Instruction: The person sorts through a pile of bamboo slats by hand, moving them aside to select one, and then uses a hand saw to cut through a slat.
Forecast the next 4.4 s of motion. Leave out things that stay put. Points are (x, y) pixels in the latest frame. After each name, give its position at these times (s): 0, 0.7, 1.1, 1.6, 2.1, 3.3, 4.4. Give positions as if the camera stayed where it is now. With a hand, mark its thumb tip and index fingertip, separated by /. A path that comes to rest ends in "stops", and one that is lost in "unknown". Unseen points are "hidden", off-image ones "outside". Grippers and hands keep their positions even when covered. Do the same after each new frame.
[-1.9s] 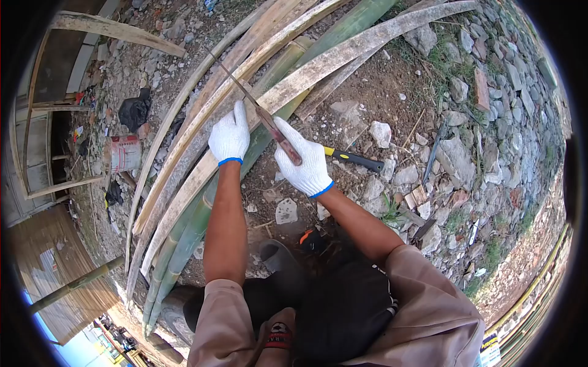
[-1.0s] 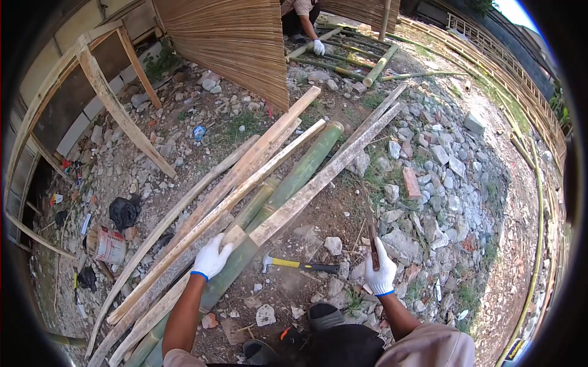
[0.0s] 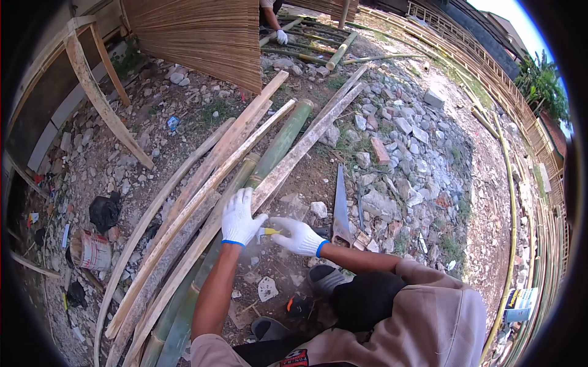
short mottled wooden slat: (303, 147) (312, 183) (315, 190) (323, 187) stops
medium-length pale wooden slat: (179, 272) (179, 272) (179, 272) (179, 272) (171, 288) (194, 233) (277, 191)
left hand: (264, 214)/(249, 188) (276, 256)/(279, 254) (283, 277)/(275, 277) (264, 255)/(257, 251) (176, 292)/(156, 281) (174, 272)/(162, 267) (242, 260)/(237, 261)
right hand: (274, 237)/(273, 218) (326, 182)/(312, 192) (311, 188)/(305, 195) (314, 190)/(314, 192) (335, 203)/(334, 200) (312, 240)/(309, 237) (317, 207)/(310, 207)

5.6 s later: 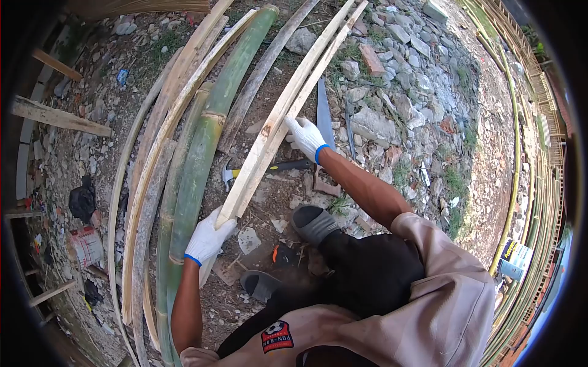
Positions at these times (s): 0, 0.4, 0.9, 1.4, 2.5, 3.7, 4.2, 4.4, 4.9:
short mottled wooden slat: (294, 110) (293, 114) (295, 104) (295, 111) (291, 116) (312, 120) (316, 112) stops
medium-length pale wooden slat: (257, 151) (250, 150) (264, 155) (275, 143) (253, 149) (284, 153) (293, 137) (293, 138) (293, 145)
left hand: (229, 221)/(225, 208) (213, 201)/(236, 222) (232, 211)/(257, 237) (237, 232)/(235, 216) (223, 207)/(223, 196) (260, 225)/(264, 221) (260, 227)/(267, 222) (261, 230)/(269, 225) (267, 230)/(274, 227)
right hand: (285, 116)/(286, 124) (291, 117)/(290, 121) (280, 113)/(269, 122) (275, 117)/(286, 115) (276, 134)/(278, 137) (307, 120)/(297, 123) (302, 124)/(305, 120) stops

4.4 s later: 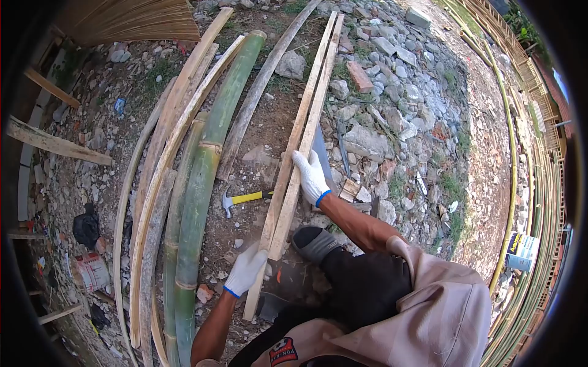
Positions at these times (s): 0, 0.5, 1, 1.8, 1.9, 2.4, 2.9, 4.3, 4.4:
short mottled wooden slat: (309, 136) (310, 139) (305, 141) (303, 138) (303, 139) (299, 142) (296, 142) (297, 132) (299, 131)
medium-length pale wooden slat: (288, 163) (288, 170) (287, 174) (288, 175) (290, 175) (288, 186) (284, 182) (262, 174) (262, 174)
left hand: (264, 253)/(271, 248) (269, 252)/(276, 250) (271, 254)/(279, 251) (284, 257)/(281, 249) (287, 258)/(282, 250) (295, 268)/(273, 254) (282, 262)/(269, 253) (261, 269)/(237, 254) (261, 269)/(237, 255)
right hand: (295, 152)/(299, 147) (296, 148)/(297, 146) (294, 148)/(294, 145) (297, 137)/(285, 147) (297, 138)/(286, 147) (306, 140)/(286, 144) (301, 141)/(278, 145) (298, 144)/(283, 149) (299, 143)/(285, 149)

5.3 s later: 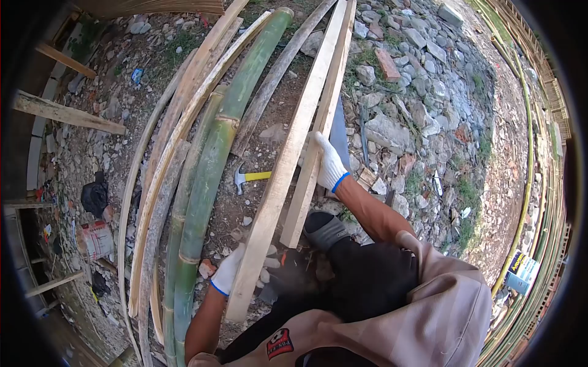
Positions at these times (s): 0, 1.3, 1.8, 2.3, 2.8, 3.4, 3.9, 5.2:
short mottled wooden slat: (322, 128) (326, 134) (328, 129) (314, 134) (305, 162) (261, 102) (54, 193) (177, 206)
medium-length pale wooden slat: (287, 161) (304, 174) (305, 159) (293, 159) (287, 176) (291, 154) (260, 98) (188, 200)
left hand: (238, 239)/(271, 248) (289, 258)/(285, 250) (295, 248)/(285, 239) (282, 254)/(268, 242) (266, 300)/(246, 285) (255, 265)/(217, 241) (294, 232)/(262, 182) (157, 298)/(170, 280)
right hand: (318, 131)/(306, 137) (319, 135)/(309, 138) (314, 141)/(309, 145) (287, 185)/(294, 188) (301, 133)/(292, 138) outside unknown

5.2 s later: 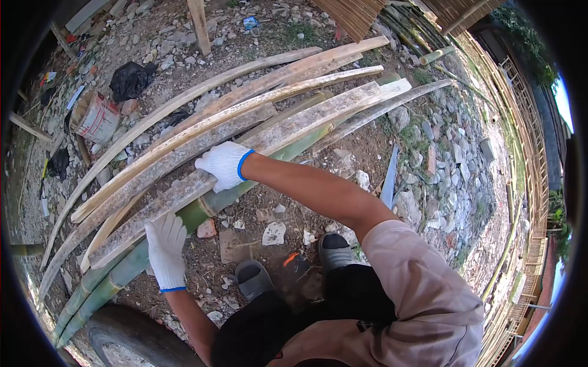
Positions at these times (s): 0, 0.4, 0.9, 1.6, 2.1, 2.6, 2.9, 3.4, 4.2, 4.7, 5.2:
short mottled wooden slat: (243, 151) (253, 152) (308, 220) (284, 226) (307, 216) (313, 216) (313, 217) (306, 218) (316, 210) (322, 207) (288, 223)
medium-length pale wooden slat: (262, 154) (230, 178) (243, 153) (213, 148) stops
long yellowish wooden slat: (216, 119) (216, 119) (216, 119) (210, 127) (203, 121) (197, 116) (210, 136) (208, 145) (230, 147) stops
long pinkish-brown wooden slat: (216, 107) (216, 107) (216, 107) (216, 107) (216, 107) (216, 107) (216, 107) (216, 107) (192, 129) (202, 120) (172, 131)
left hand: (147, 224)/(167, 215) (165, 226)/(172, 219) (245, 174)/(231, 145) (194, 136)/(181, 127) (188, 138)/(173, 121) (168, 158)/(160, 150) (187, 148)/(189, 155) (218, 171)/(199, 157) (197, 131)/(183, 117) (196, 131)/(183, 117) (196, 127)/(176, 117)
right hand: (218, 187)/(206, 167) (242, 171)/(230, 154) (311, 225)/(299, 213) (306, 227)/(294, 209) (307, 226)/(296, 208) (310, 227)/(298, 209) (309, 227)/(299, 210) (308, 228)/(298, 209) (308, 225)/(296, 206) (307, 223)/(298, 208) (305, 226)/(293, 207)

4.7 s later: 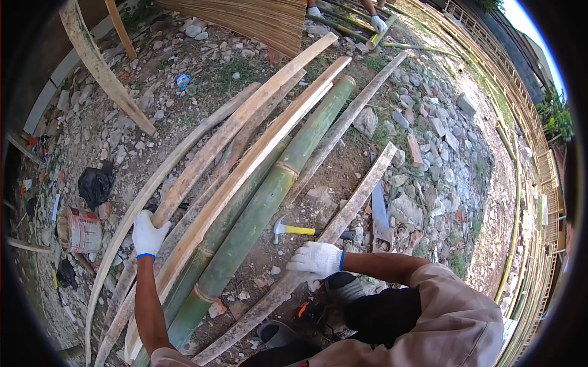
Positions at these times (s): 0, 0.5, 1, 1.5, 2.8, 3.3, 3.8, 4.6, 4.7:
short mottled wooden slat: (312, 259) (282, 289) (317, 261) (329, 247) (326, 283) (294, 319) stops
long pinkish-brown wooden slat: (176, 195) (134, 249) (244, 225) (285, 224) (255, 234) (203, 271) (214, 259) (201, 291) (207, 286)
left hand: (169, 225)/(152, 215) (164, 231)/(143, 226) (259, 228)/(244, 216) (267, 251)/(254, 228) (249, 244)/(241, 235) (252, 247)/(245, 239) (260, 255)/(245, 239) (217, 305)/(188, 297) (225, 304)/(194, 295)
right hand: (304, 277)/(291, 266) (304, 279)/(285, 267) (307, 280)/(292, 268) (308, 280)/(296, 270) (320, 293)/(307, 278) (314, 305)/(298, 295) (301, 197)/(291, 194) (315, 186)/(303, 186) (331, 174)/(316, 174)

